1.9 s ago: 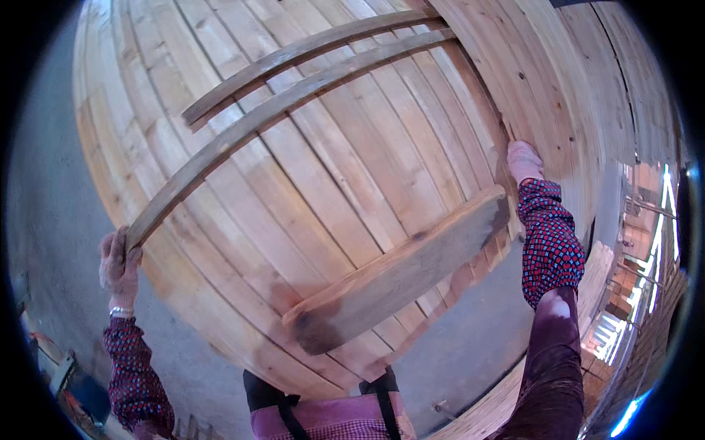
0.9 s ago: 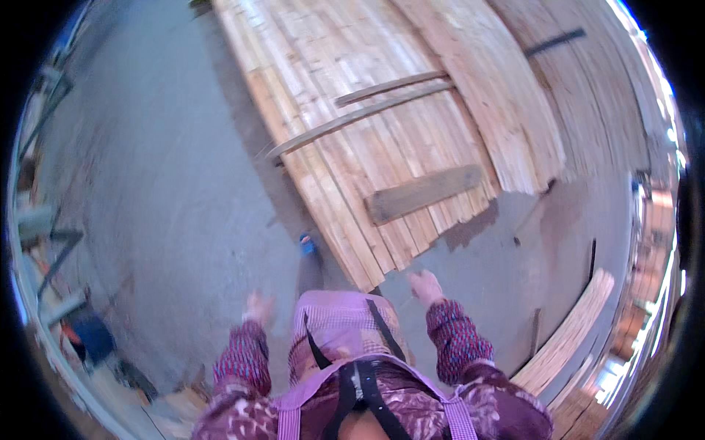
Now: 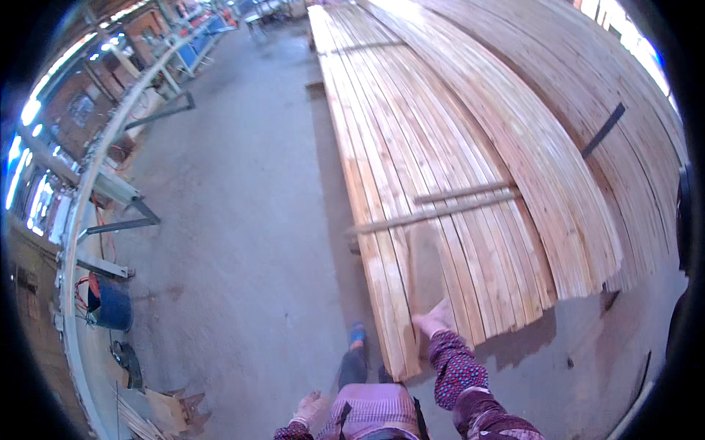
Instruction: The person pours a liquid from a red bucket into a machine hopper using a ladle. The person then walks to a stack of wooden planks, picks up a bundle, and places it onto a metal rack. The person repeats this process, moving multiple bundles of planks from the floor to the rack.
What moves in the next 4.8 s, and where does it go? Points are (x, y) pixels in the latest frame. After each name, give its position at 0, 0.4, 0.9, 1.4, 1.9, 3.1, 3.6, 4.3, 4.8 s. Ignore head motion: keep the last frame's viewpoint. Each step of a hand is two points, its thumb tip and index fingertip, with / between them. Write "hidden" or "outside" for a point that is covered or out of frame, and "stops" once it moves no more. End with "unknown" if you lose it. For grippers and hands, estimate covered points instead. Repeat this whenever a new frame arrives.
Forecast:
short wide weathered board: (426, 275) (414, 290) stops
left hand: (327, 398)/(324, 394) (328, 402)/(328, 402) (291, 401)/(288, 395) (266, 408)/(268, 407) (244, 400)/(252, 402) (159, 298)/(161, 301) (144, 198)/(154, 208) (149, 204)/(152, 216) (149, 204)/(152, 216)
right hand: (421, 314)/(447, 300) (395, 351)/(410, 340) (387, 403)/(391, 400) (320, 390)/(323, 385) (282, 365)/(289, 361) (228, 323)/(237, 328) (255, 286)/(263, 292) (248, 274)/(257, 279) (249, 253)/(258, 261)

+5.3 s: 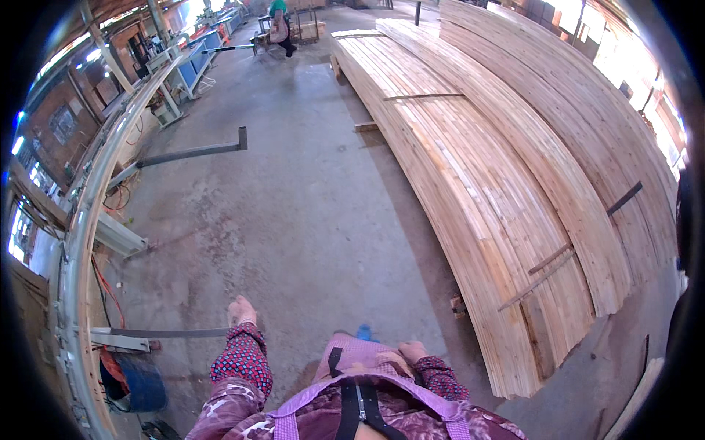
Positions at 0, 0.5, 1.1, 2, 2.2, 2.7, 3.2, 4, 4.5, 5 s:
left hand: (238, 296)/(240, 309) (239, 294)/(241, 308) (238, 294)/(241, 308) (237, 293)/(239, 307) (238, 293)/(240, 307) (238, 294)/(241, 307) (239, 294)/(241, 307) (240, 292)/(244, 304) (246, 289)/(250, 298) (260, 282)/(264, 289)
right hand: (399, 345)/(401, 347) (400, 349)/(401, 350) (403, 347)/(406, 349) (403, 345)/(405, 348) (403, 344)/(405, 347) (401, 344)/(405, 345) (401, 347)/(404, 349) (405, 346)/(407, 348) (401, 340)/(407, 341) (356, 339)/(364, 339)

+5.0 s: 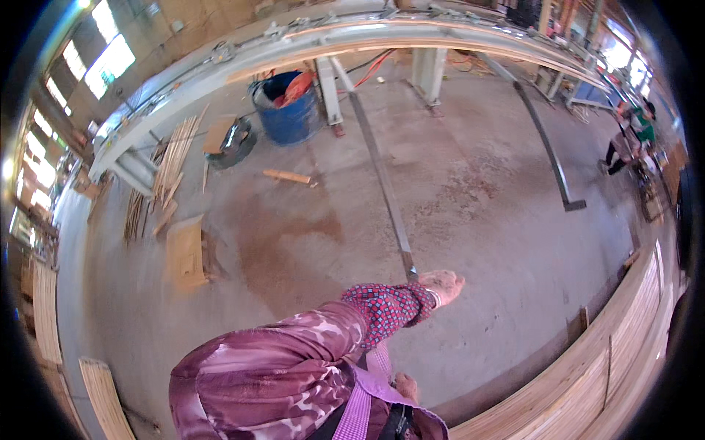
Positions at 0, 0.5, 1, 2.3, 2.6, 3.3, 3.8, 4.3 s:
short light wooden offcut: (287, 176) (287, 176) (287, 176) (287, 176) (287, 176) (286, 174) (259, 138) (254, 94)
left hand: (461, 282)/(450, 282) (378, 186)/(385, 174) (276, 68)/(270, 62) (223, 126)/(218, 132) (273, 178)/(268, 184) (292, 181)/(285, 186) (276, 170)/(279, 176) (261, 100)/(269, 102)
right hand: (396, 372)/(394, 377) (357, 206)/(361, 200) (344, 33)/(349, 31) (296, 130)/(299, 135) (305, 167)/(313, 168) (311, 186)/(317, 184) (284, 156)/(285, 161) (288, 130)/(285, 143)

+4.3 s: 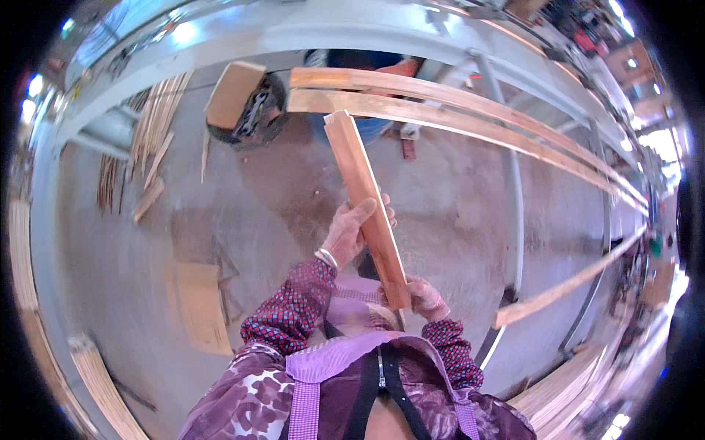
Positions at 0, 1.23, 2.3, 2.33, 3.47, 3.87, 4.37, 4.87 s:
short light wooden offcut: (369, 207) (482, 352) (474, 394) (474, 399) outside outside outside outside
long narrow wooden plank: (584, 275) (584, 275) (577, 362) (576, 369) outside outside outside outside
left hand: (369, 199)/(377, 196) (442, 342)/(461, 321) (422, 386)/(409, 389) (423, 394)/(410, 395) (489, 435)/(483, 437) outside outside outside
right hand: (406, 287)/(384, 281) (425, 384)/(422, 374) (424, 399)/(420, 391) (424, 404)/(420, 397) outside outside outside outside

